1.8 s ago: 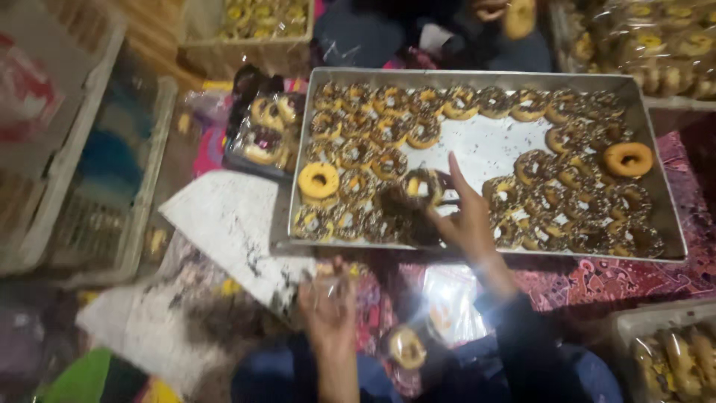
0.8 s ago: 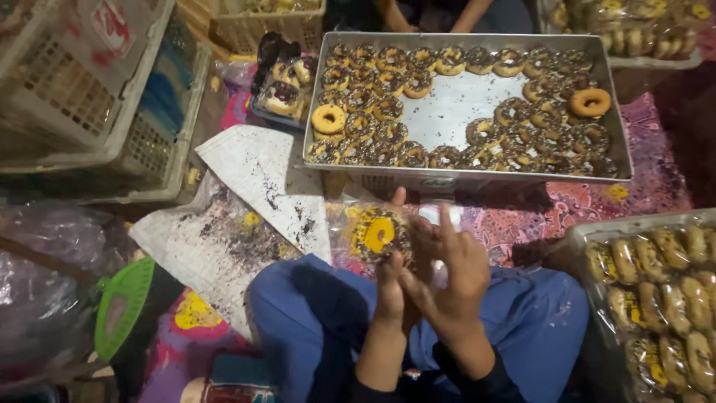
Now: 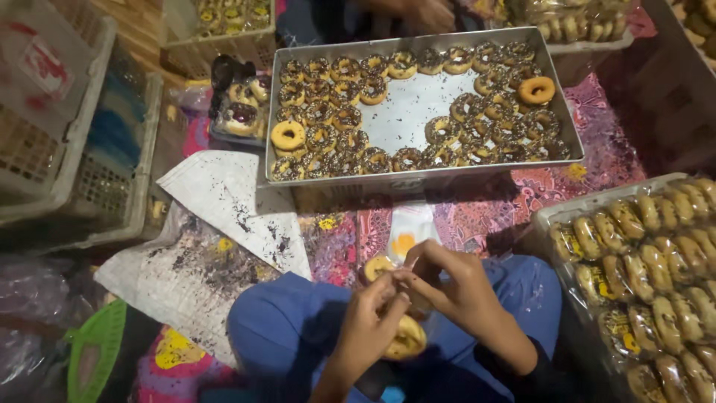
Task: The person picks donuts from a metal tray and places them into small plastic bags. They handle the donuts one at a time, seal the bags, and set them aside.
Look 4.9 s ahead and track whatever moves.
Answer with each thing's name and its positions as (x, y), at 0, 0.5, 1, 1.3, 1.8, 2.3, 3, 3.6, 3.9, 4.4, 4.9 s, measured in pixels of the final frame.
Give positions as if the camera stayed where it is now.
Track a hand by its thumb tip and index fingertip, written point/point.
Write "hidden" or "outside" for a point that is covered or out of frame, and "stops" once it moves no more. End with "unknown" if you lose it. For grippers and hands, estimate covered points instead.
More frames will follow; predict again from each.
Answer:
chocolate sprinkle donut: (403, 337) (402, 324) (337, 263) (358, 287) (334, 314) (325, 321) (304, 320) (380, 268) stops
chocolate sprinkle donut: (441, 131) (441, 131) (441, 131) (441, 131) (441, 131) (441, 131) (441, 131) (441, 131) (441, 131) (441, 126) (413, 123)
small clear plastic bag: (402, 327) (402, 319) (335, 261) (355, 280) (333, 307) (325, 322) (304, 320) (380, 268) stops
small clear plastic bag: hidden hidden hidden hidden hidden hidden (411, 230) (407, 235) (427, 229) (328, 225) (320, 217)
left hand: (403, 297)/(409, 281) (390, 310)/(382, 312) (320, 279)/(307, 252) (313, 272)/(321, 256) (300, 275)/(309, 277) (312, 324)/(306, 309) (289, 320)/(286, 331) (371, 278)/(359, 274) (430, 236)/(428, 221) (310, 220)/(317, 215) (307, 217)/(322, 205)
right hand: (404, 281)/(404, 265) (412, 303)/(401, 284) (389, 280)/(388, 248) (350, 296)/(361, 258) (349, 270)/(349, 277) (335, 302)/(332, 305) (371, 282)/(378, 293) (406, 231)/(410, 232) (426, 245)/(420, 231) (438, 161)/(436, 137) (422, 140)/(441, 76)

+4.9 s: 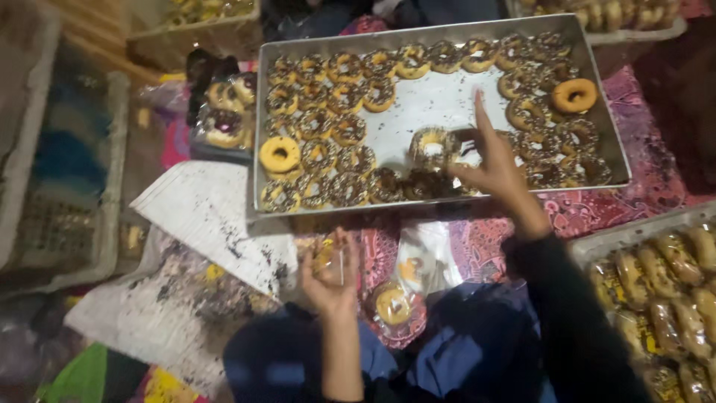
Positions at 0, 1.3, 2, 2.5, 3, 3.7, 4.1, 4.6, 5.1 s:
chocolate sprinkle donut: (433, 149) outside (370, 386) (364, 376) (359, 366) outside (278, 363) (384, 375) (447, 352)
small clear plastic bag: (326, 257) outside (370, 373) outside (358, 363) (355, 398) (279, 362) (380, 375) (447, 351)
left hand: (310, 256)/(327, 239) (429, 375)/(442, 362) (343, 354)/(364, 328) (372, 396)/(384, 355) (364, 392)/(321, 348) (319, 347)/(335, 346) (258, 383)/(257, 384) (348, 360)/(338, 344) (395, 320)/(391, 294)
right hand: (445, 173)/(472, 98) outside/(434, 393) (431, 360)/(422, 335) (393, 400)/(385, 389) (383, 379)/(393, 319) (372, 346)/(364, 342) (317, 354)/(315, 353) (381, 382)/(381, 356) (459, 358)/(463, 330)

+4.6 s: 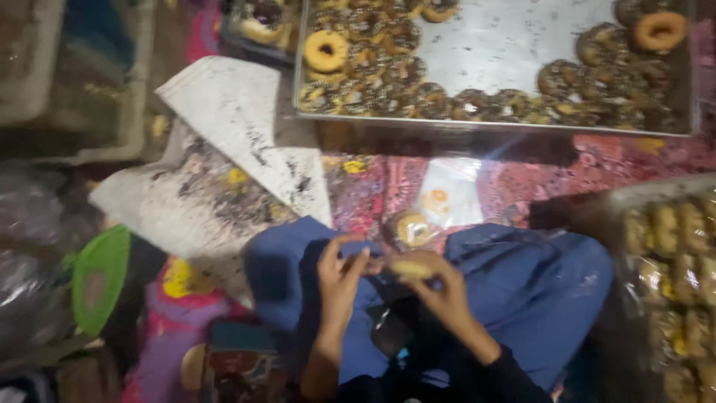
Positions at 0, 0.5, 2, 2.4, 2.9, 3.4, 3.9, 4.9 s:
chocolate sprinkle donut: (411, 268) (470, 260) outside outside stops
bagged donut: hidden hidden (460, 225) (432, 223) (440, 230) (708, 294) outside outside
small clear plastic bag: (406, 268) (470, 260) outside outside stops
small clear plastic bag: hidden hidden hidden hidden hidden hidden (474, 192) (490, 194)
left hand: (371, 257)/(363, 242) (417, 234)/(416, 210) (533, 281)/(519, 231) (437, 246)/(420, 199) (450, 247)/(427, 201) (533, 273)/(538, 241) (363, 235)/(371, 226) (513, 218)/(526, 203)
right hand: (403, 277)/(408, 253) (480, 268)/(487, 246) (681, 235)/outside outside (617, 308)/(662, 276) (652, 302)/outside outside (487, 223)/(483, 201)

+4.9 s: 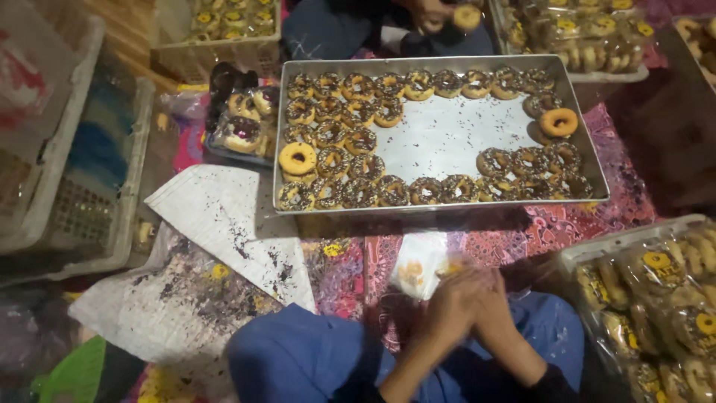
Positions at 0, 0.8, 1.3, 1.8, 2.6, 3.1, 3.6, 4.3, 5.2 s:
chocolate sprinkle donut: (367, 168) (377, 166) (364, 157) (412, 310) (454, 354) outside (363, 353) (359, 369) (387, 303)
small clear plastic bag: (453, 270) (309, 284) (326, 280) (342, 279) (405, 323) outside (363, 352) (358, 366) (387, 303)
left hand: (476, 291)/(485, 275) (294, 282)/(296, 269) (311, 279)/(313, 263) (321, 274)/(338, 263) (419, 309)/(403, 285) (462, 385)/(468, 379) (357, 342)/(353, 308) (338, 329)/(341, 328) (377, 303)/(367, 299)
right hand: (458, 296)/(451, 276) (375, 182)/(371, 146) (371, 172)/(353, 135) (422, 328)/(472, 256) (474, 368)/(476, 357) (483, 390)/(476, 368) (481, 312)/(478, 290) (366, 352)/(353, 333) (417, 249)/(410, 238)

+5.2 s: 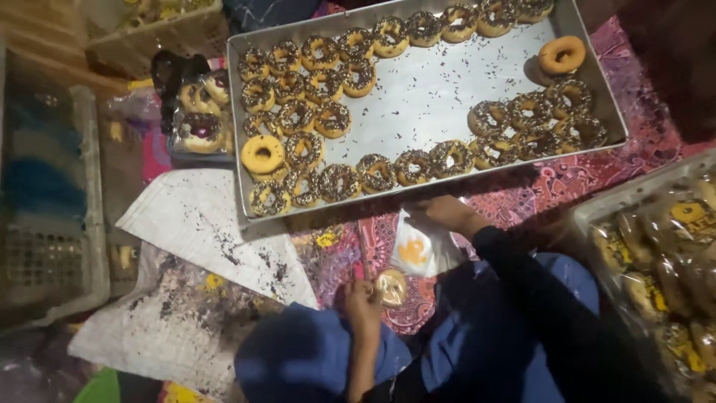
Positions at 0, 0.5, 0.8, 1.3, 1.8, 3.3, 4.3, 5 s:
upside-down yellow donut: (263, 153) (263, 153) (263, 153) (263, 153) (263, 153) (263, 153) (319, 264) (331, 315)
chocolate sprinkle donut: (389, 288) (391, 286) (395, 294) (400, 300) stops
small clear plastic bag: (389, 288) (391, 286) (396, 294) (400, 300) stops
small clear plastic bag: hidden hidden hidden (425, 245) (425, 310) (282, 326) (274, 285) (327, 306)
left hand: (378, 291)/(366, 288) (398, 301)/(384, 288) (400, 315)/(390, 306) (424, 321)/(401, 294) (412, 261)/(442, 269) (241, 332)/(250, 306) (241, 308)/(250, 287) (304, 328)/(308, 293)
right hand: (415, 223)/(406, 212) (414, 227)/(410, 221) (425, 220)/(422, 215) (452, 213)/(468, 208) (459, 348)/(457, 343) (316, 393)/(297, 346) (314, 295)/(317, 215) outside/(416, 367)

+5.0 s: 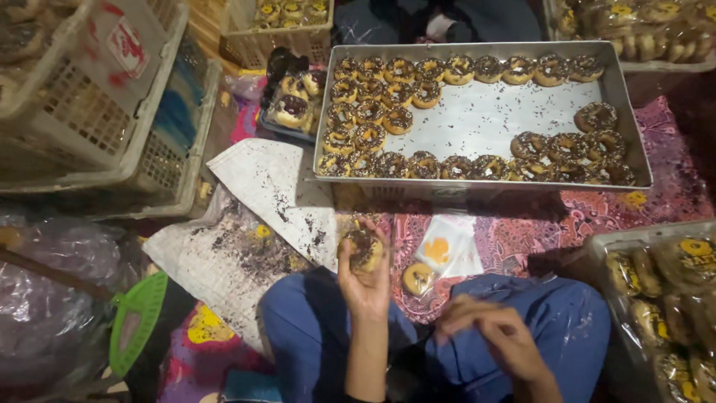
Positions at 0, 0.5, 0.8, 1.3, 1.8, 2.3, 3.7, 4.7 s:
upside-down yellow donut: (362, 251) (401, 271) (425, 314) (429, 354) (378, 272) (389, 312) (413, 274) (408, 271)
small clear plastic bag: (361, 242) (399, 265) (421, 310) (434, 348) (379, 271) (390, 306) (413, 273) (408, 271)
small clear plastic bag: hidden hidden hidden hidden hidden (442, 243) (436, 249) (329, 247)
left hand: (345, 241)/(353, 222) (381, 259)/(393, 243) (401, 297)/(406, 283) (422, 322)/(419, 320) (378, 291)/(359, 265) (372, 274)/(379, 278) (412, 266)/(404, 250) (314, 240)/(322, 235)
right hand: (434, 317)/(427, 287) (437, 318)/(415, 303) (429, 320)/(427, 303) (447, 325)/(430, 301) (421, 316)/(433, 250) (397, 319)/(402, 275) (438, 244)/(441, 242) (395, 147)/(406, 125)

